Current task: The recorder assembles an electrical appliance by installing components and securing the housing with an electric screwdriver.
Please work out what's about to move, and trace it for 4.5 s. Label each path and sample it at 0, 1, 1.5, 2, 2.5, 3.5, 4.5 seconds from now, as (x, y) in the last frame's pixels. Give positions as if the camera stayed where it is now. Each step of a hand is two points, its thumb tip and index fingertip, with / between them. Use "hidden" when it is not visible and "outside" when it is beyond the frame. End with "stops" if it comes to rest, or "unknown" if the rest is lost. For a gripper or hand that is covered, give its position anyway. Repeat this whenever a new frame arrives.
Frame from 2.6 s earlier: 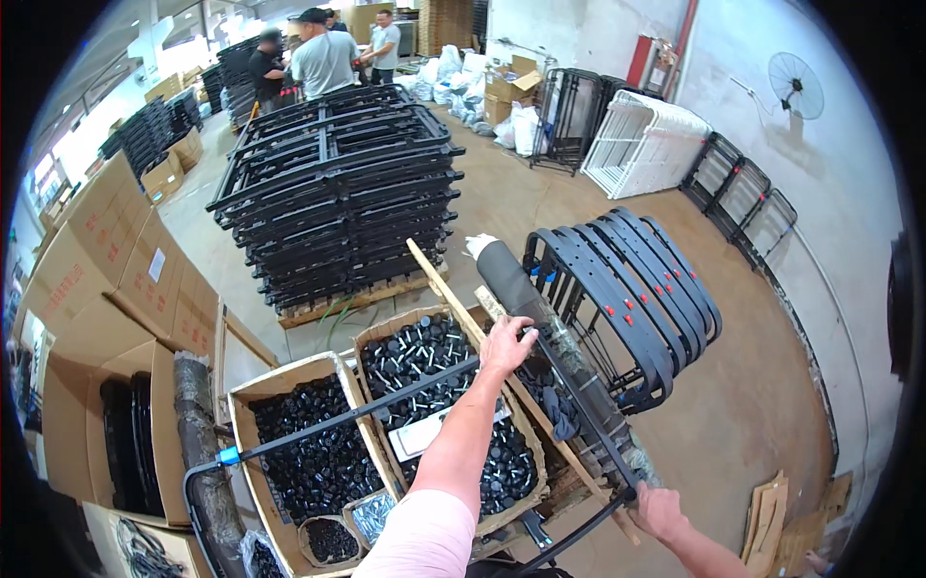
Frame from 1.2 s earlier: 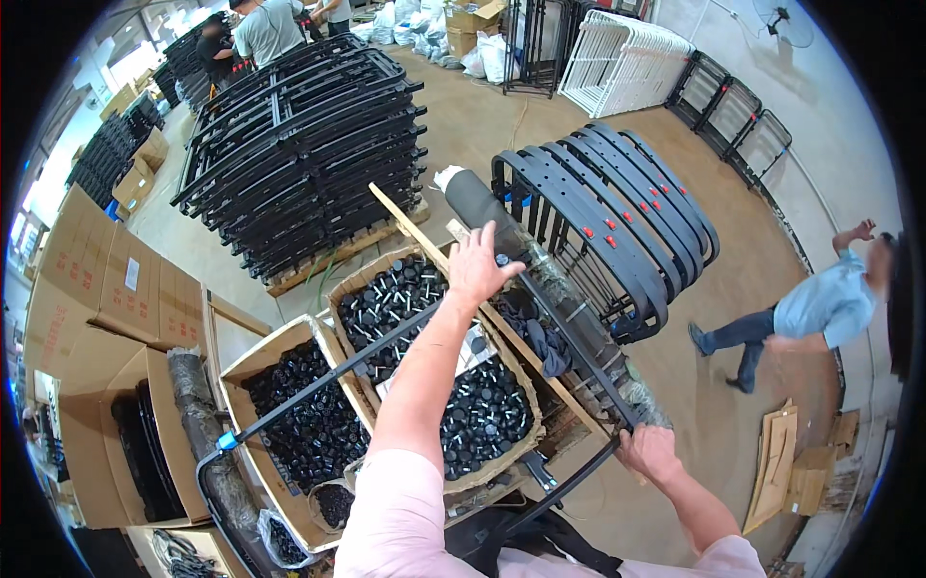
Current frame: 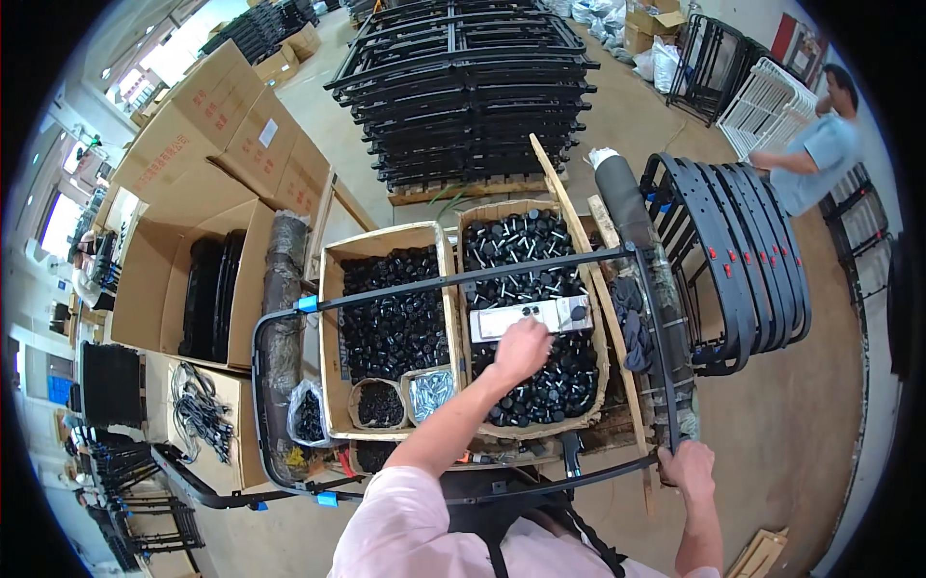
black metal tube frame with blue clips: (463, 277) (456, 279) (456, 279) (456, 279) (456, 279) (436, 271) (433, 278)
black round threaded foot: (538, 338) (510, 409) (477, 435) (476, 446) (451, 456) (470, 499) (486, 488)
black round threaded foot: hidden hidden (550, 280) (473, 276) (447, 262) (427, 255) (450, 265)
left hand: (548, 335)/(543, 329) (513, 418)/(514, 398) (482, 448)/(483, 425) (474, 455)/(479, 435) (453, 468)/(456, 447) (467, 512)/(477, 496) (484, 498)/(491, 490)
right hand: (667, 448)/(681, 460) (556, 299)/(561, 296) (554, 292)/(555, 288) (478, 287)/(474, 272) (446, 274)/(448, 261) (426, 262)/(434, 254) (441, 269)/(459, 260)

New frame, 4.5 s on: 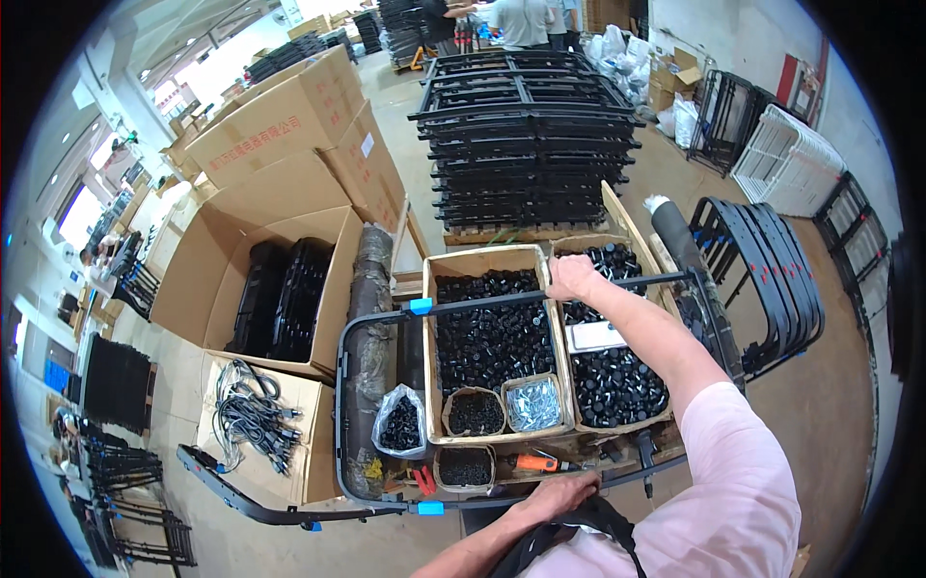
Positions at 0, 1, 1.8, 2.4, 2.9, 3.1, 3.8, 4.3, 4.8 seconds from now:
left hand: (590, 491)/(595, 482) (604, 492)/(610, 486) (599, 497)/(602, 490) (603, 493)/(604, 474) (594, 501)/(611, 490) (606, 497)/(609, 488) (593, 500)/(608, 486) (598, 497)/(615, 469) (525, 513)/(522, 489)
right hand: (548, 284)/(560, 278) (572, 287)/(573, 281) (569, 289)/(571, 283) (567, 275)/(570, 273) (570, 282)/(571, 277) (579, 287)/(580, 281) (560, 288)/(559, 280) (567, 309)/(569, 293) (592, 502)/(610, 481)

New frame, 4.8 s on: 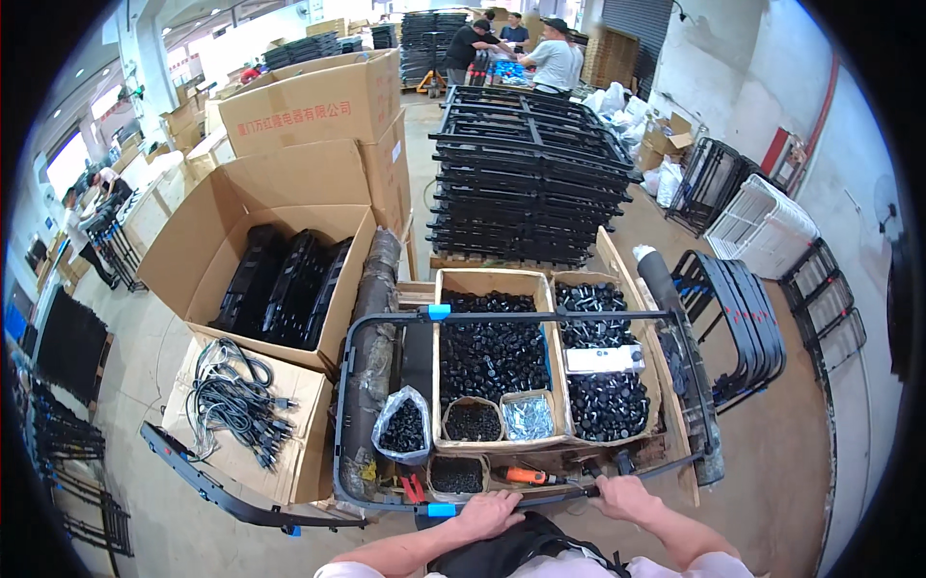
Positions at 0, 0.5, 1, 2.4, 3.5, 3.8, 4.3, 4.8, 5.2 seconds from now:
black metal tube frame with blue clips: (538, 316) (543, 312) (542, 319) (561, 316) (531, 313) (540, 308) stops
black power cord with wire leads: hidden hidden hidden (252, 341) (472, 459) (546, 475) (549, 488) (568, 501) (591, 515)
left hand: (522, 518)/(518, 496) (523, 502)/(508, 494) (528, 505)/(515, 495) (250, 328)/(251, 329) (479, 498)/(473, 489) (526, 508)/(523, 516) (539, 517)/(533, 531) (501, 552)/(489, 549) (528, 541)/(542, 528)
right hand: (587, 505)/(601, 487) (582, 493)/(591, 480) (594, 501)/(609, 481) (626, 508)/(625, 504) (576, 492)/(584, 482) (602, 420)/(576, 421) (620, 391)/(613, 390) (665, 386)/(651, 378) (626, 504)/(607, 492)

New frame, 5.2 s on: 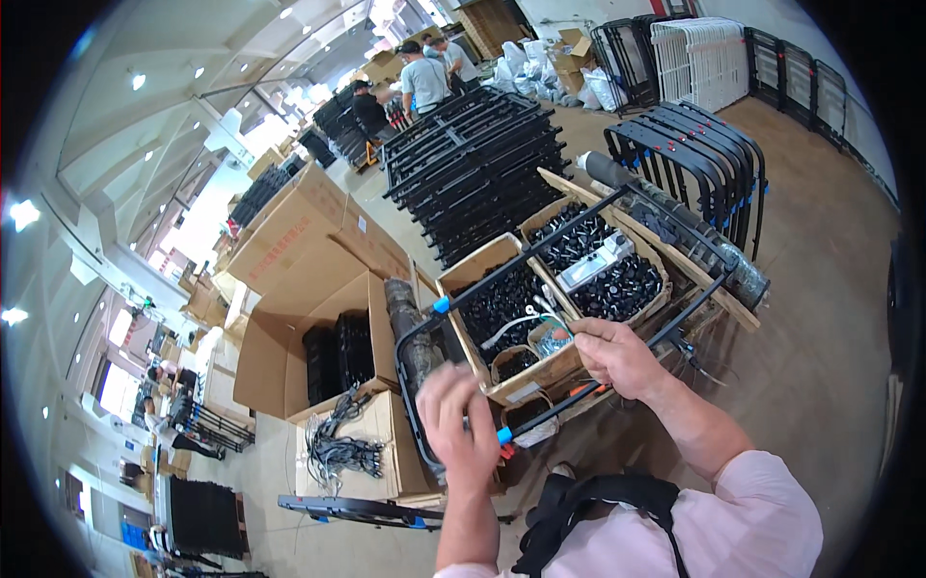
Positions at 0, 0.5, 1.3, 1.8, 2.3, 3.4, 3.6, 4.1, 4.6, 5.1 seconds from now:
black power cord with wire leads: (557, 361) (591, 387) (524, 487) (518, 482) (507, 487) (502, 490) (501, 490) (496, 493) (492, 483) (486, 486)
left hand: (486, 390)/(483, 373) (569, 366)/(585, 357) (485, 477)/(495, 475) (486, 469)/(496, 468) (476, 470)/(487, 468) (477, 468)/(485, 468) (475, 468)/(484, 468) (476, 469)/(485, 472) (506, 506)/(509, 502) (496, 506)/(502, 511)
right hand: (582, 337)/(559, 337) (601, 390)/(584, 396) (541, 490)/(548, 487) (533, 488)/(543, 487) (520, 493)/(530, 491) (511, 500)/(523, 499) (511, 502)/(524, 501) (503, 504)/(517, 505) (480, 492)/(492, 499) (478, 448)/(497, 441)

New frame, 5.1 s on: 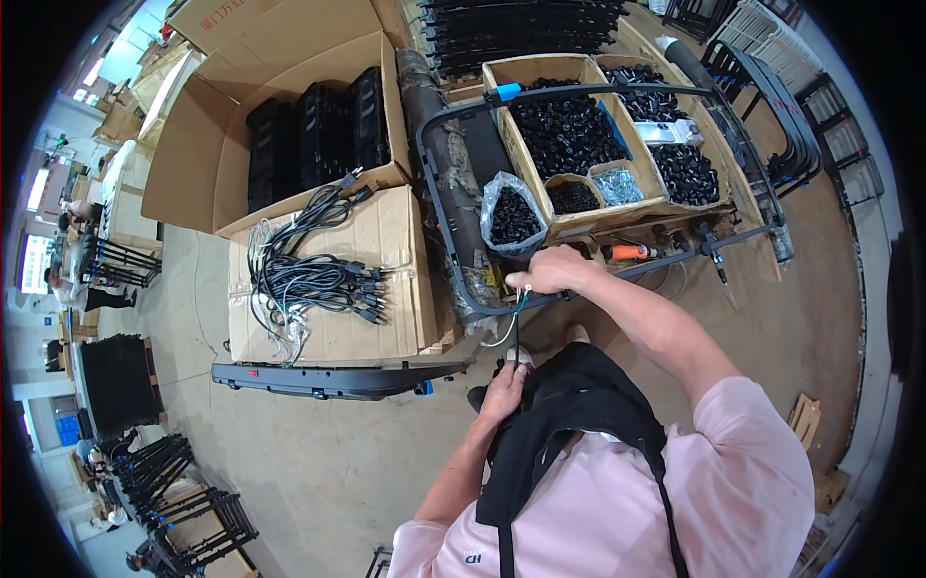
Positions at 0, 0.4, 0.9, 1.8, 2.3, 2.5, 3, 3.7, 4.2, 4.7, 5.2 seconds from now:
black power cord with wire leads: (517, 340) (516, 331) (508, 326) (514, 307) (515, 303) (512, 304) (507, 299) (506, 296) (508, 294) (504, 288) (511, 305)
small black strain relief clip: hidden hidden hidden hidden hidden hidden hidden (521, 225) (511, 254) (496, 326) (520, 329)
left hand: (522, 366)/(520, 371) (513, 365)/(517, 355) (516, 350)/(523, 347) (514, 360)/(514, 356) (528, 350)/(535, 335) (519, 327)/(528, 321) (515, 320)/(522, 323) (517, 317)/(524, 320) (518, 316)/(524, 318) (504, 321)/(513, 316) (514, 320)/(519, 317)
right hand: (524, 288)/(545, 284) (515, 237)/(512, 245) (471, 225)/(474, 227) (493, 246)/(502, 255) (481, 257)/(488, 271) (480, 261)/(487, 276) (496, 245)/(504, 249) (527, 227)/(531, 220) (516, 260)/(514, 261) (500, 339)/(500, 329) (532, 337)/(526, 336)

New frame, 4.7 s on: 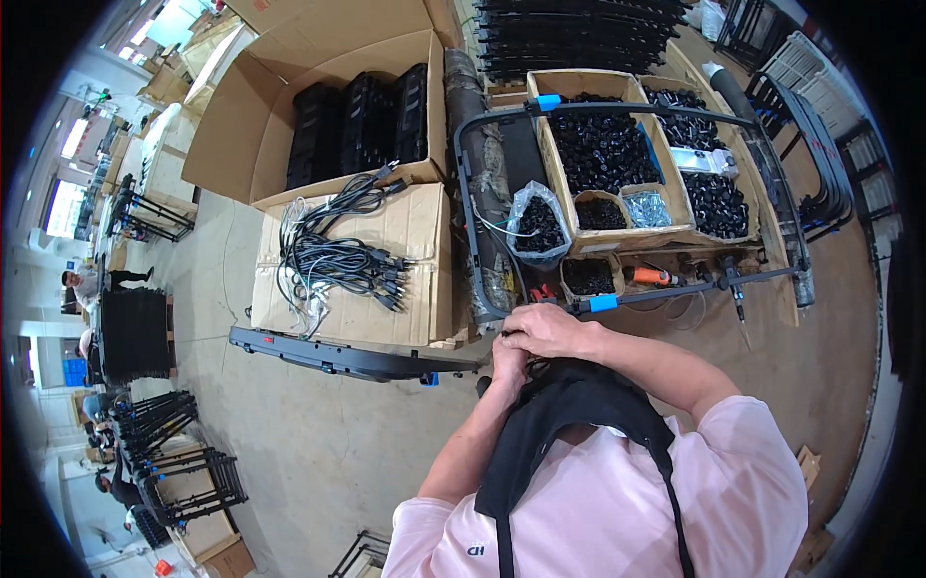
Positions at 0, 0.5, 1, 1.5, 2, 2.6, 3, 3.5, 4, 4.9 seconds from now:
black power cord with wire leads: (522, 293) (527, 311) (529, 321) (527, 323) (533, 299) (522, 336) (518, 339) (515, 339) (521, 328) (526, 332)
small black strain relief clip: (508, 329) (531, 335) (532, 328) (528, 331) (511, 333) (522, 337) (517, 340) (514, 341) (511, 345) (525, 345)
red-handled pliers: (541, 293) (541, 293) (541, 293) (541, 293) (541, 293) (541, 293) (541, 293) (541, 293) (541, 293) (560, 363)
left hand: (519, 326)/(528, 322) (528, 326)/(533, 325) (524, 321)/(523, 325) (527, 331)/(531, 339) (521, 344)/(524, 343) (521, 347)/(526, 345) (518, 345)/(523, 345) (515, 345)/(519, 346) (509, 349)/(512, 349) (524, 346)/(533, 350)
right hand: (510, 342)/(511, 333) (541, 345)/(536, 343) (536, 324)/(533, 330) (534, 333)/(526, 336) (525, 341)/(524, 334) (532, 335)/(528, 325) (527, 342)/(520, 336) (523, 340)/(519, 334) (524, 358)/(519, 348) (557, 377)/(563, 355)

